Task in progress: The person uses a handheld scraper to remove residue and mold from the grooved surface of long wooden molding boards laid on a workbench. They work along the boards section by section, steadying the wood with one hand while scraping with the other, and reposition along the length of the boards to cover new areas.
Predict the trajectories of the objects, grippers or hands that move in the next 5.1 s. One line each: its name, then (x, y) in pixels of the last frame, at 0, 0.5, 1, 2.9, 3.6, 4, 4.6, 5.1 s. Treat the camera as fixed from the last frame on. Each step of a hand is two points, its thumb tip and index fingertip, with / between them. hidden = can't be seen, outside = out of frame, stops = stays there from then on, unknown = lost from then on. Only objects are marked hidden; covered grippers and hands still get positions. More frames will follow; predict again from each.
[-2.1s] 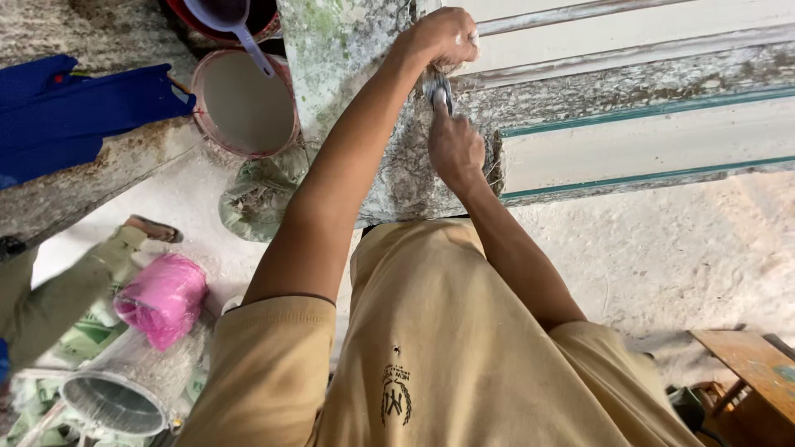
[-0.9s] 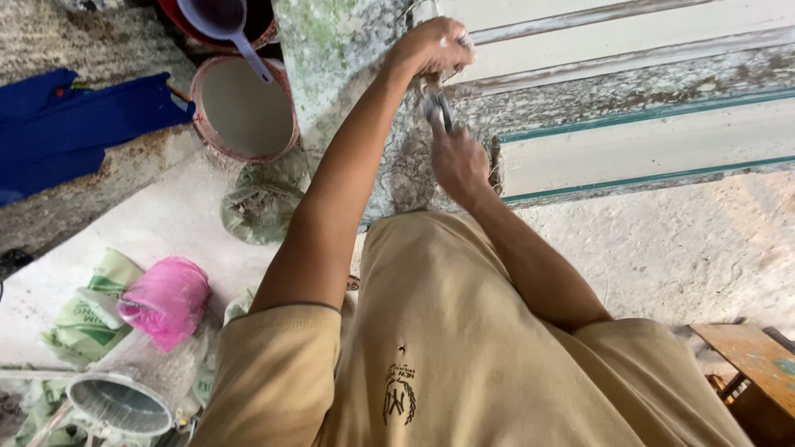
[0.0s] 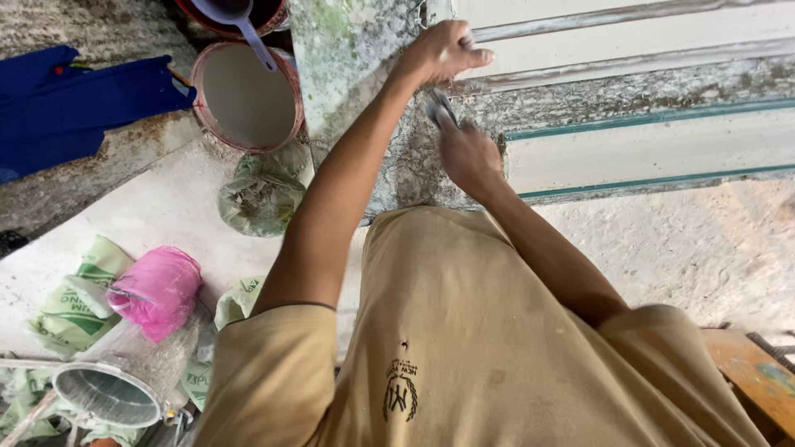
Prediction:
metal scraper with red handle: (443, 114) (464, 72) (450, 92) (433, 57) (434, 29) (438, 28) (451, 37) (446, 32)
left hand: (493, 60)/(469, 54) (459, 120)/(455, 105) (439, 127)/(444, 111) unknown
right hand: (448, 136)/(442, 115) (465, 96)/(462, 75) (446, 105)/(450, 80) (431, 86)/(432, 61) (428, 69)/(429, 41) (428, 58)/(430, 28) (439, 31)/(442, 7) (427, 24)/(430, 2)

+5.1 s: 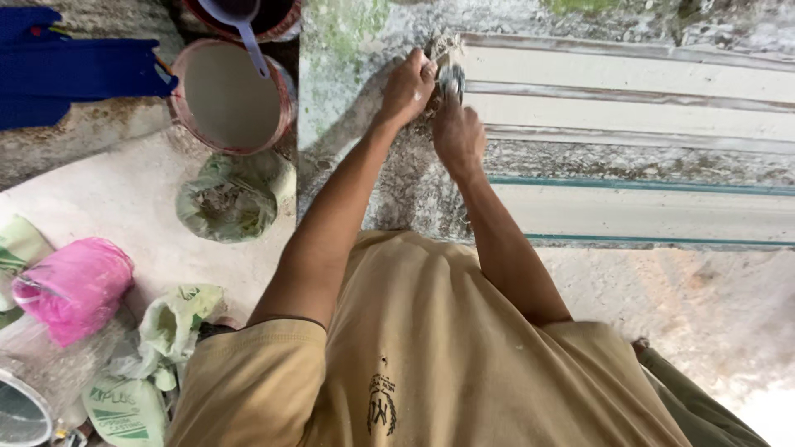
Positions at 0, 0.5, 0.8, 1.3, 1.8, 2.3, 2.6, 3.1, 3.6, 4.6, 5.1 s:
metal scraper with red handle: (453, 87) (455, 72) (446, 118) (442, 99) (449, 67) (526, 66) (509, 53) (475, 38) (446, 179) (443, 95) (419, 141)
left hand: (441, 51)/(433, 54) (440, 70)/(435, 68) (484, 56)/(467, 63) (510, 52)/(482, 39) (507, 41)/(487, 40) (450, 104)/(441, 100) (448, 102)/(440, 96) (449, 96)/(441, 94) (445, 88)/(440, 95) unknown
right hand: (438, 77)/(442, 59) (445, 79)/(449, 63) (437, 108)/(447, 87) (431, 87)/(439, 73) (433, 77)/(443, 58) (508, 70)/(493, 60) (495, 59)/(471, 55) (492, 41)/(463, 40) (448, 180)/(444, 156) (425, 97)/(435, 64) (408, 115)/(417, 99)

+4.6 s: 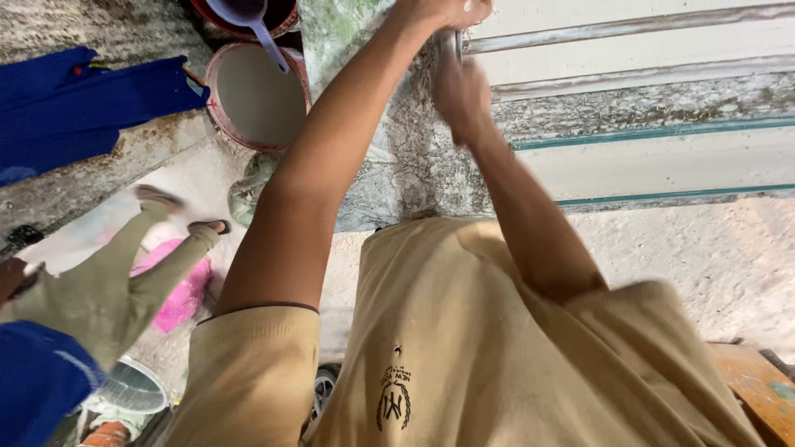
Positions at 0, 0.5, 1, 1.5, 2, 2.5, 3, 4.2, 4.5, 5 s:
metal scraper with red handle: (452, 52) (430, 109) (434, 110) (421, 123) (386, 97) (365, 16) (349, 1) outside (385, 39) outside
right hand: (431, 58)/(439, 17) (413, 82)/(422, 62) (425, 124)/(427, 80) (405, 115)/(417, 78) (371, 88)/(383, 34) (342, 37)/outside (319, 19)/outside (318, 12)/outside (359, 28)/(392, 11) (377, 1)/outside

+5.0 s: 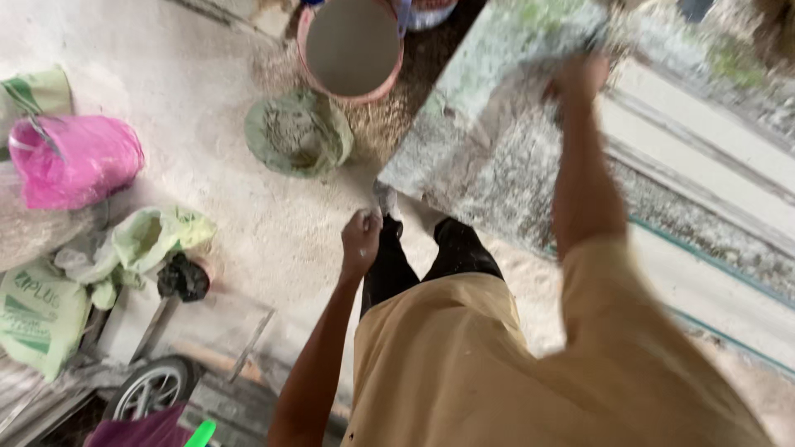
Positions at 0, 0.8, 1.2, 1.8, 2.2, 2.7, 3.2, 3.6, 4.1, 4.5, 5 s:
metal scraper with red handle: (589, 52) (503, 172) (506, 166) (550, 187) (594, 202) (610, 189) (533, 207) (487, 187) (427, 161) (419, 155) (517, 214)
left hand: (377, 215)/(374, 216) (369, 197)/(366, 204) (369, 181)/(362, 193) (374, 197)/(370, 186) (377, 183)/(373, 169) (428, 176)/(422, 167) (514, 173)/(509, 156) (581, 243)/(589, 228) (434, 138)/(431, 118) (398, 140)/(396, 126) (412, 170)/(410, 179)
right hand: (550, 48)/(572, 52) (514, 150)/(498, 161) (548, 162)/(533, 154) (601, 176)/(574, 170) (620, 183)/(600, 185) (609, 190)/(608, 168) (523, 211)/(533, 195) (541, 229)/(559, 216) (412, 176)/(413, 169) (421, 178)/(424, 153) (509, 209)/(518, 199)

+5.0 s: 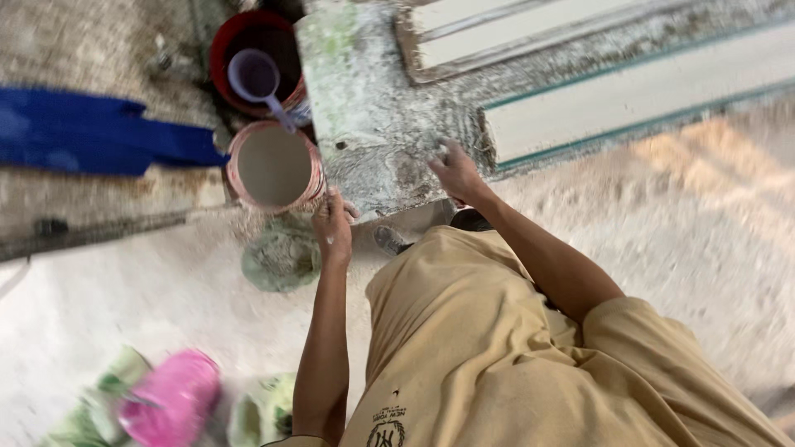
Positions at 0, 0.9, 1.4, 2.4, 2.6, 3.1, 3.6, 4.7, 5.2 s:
metal scraper with red handle: (443, 155) (657, 36) (706, 24) outside outside outside outside outside outside
left hand: (342, 193)/(350, 201) (473, 156)/(454, 155) (510, 128)/(495, 131) outside outside outside outside outside outside
right hand: (432, 157)/(435, 145) outside outside outside outside outside outside outside outside

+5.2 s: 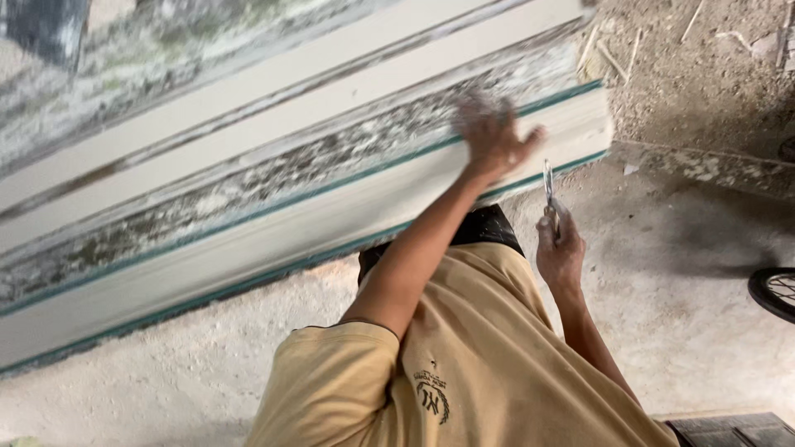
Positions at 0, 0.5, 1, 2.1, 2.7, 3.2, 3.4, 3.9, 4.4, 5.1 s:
metal scraper with red handle: (550, 199) (637, 187) (630, 243) (512, 193) (531, 134) (526, 90) (566, 44) (566, 57) (578, 27) (572, 6)
left hand: (537, 124)/(496, 92) (606, 85)/(552, 73) (645, 150)/(619, 119) (379, 91)/(372, 94) (448, 46)/outside (468, 48)/outside (471, 45)/outside (477, 35)/outside stops
right hand: (547, 220)/(555, 203) (631, 209)/(634, 201) (622, 253)/(628, 243) (502, 198)/(527, 182) (524, 136)/(534, 124) (524, 85)/(535, 72) (554, 54)/(552, 56) (563, 48)/(566, 36) (568, 0)/outside outside

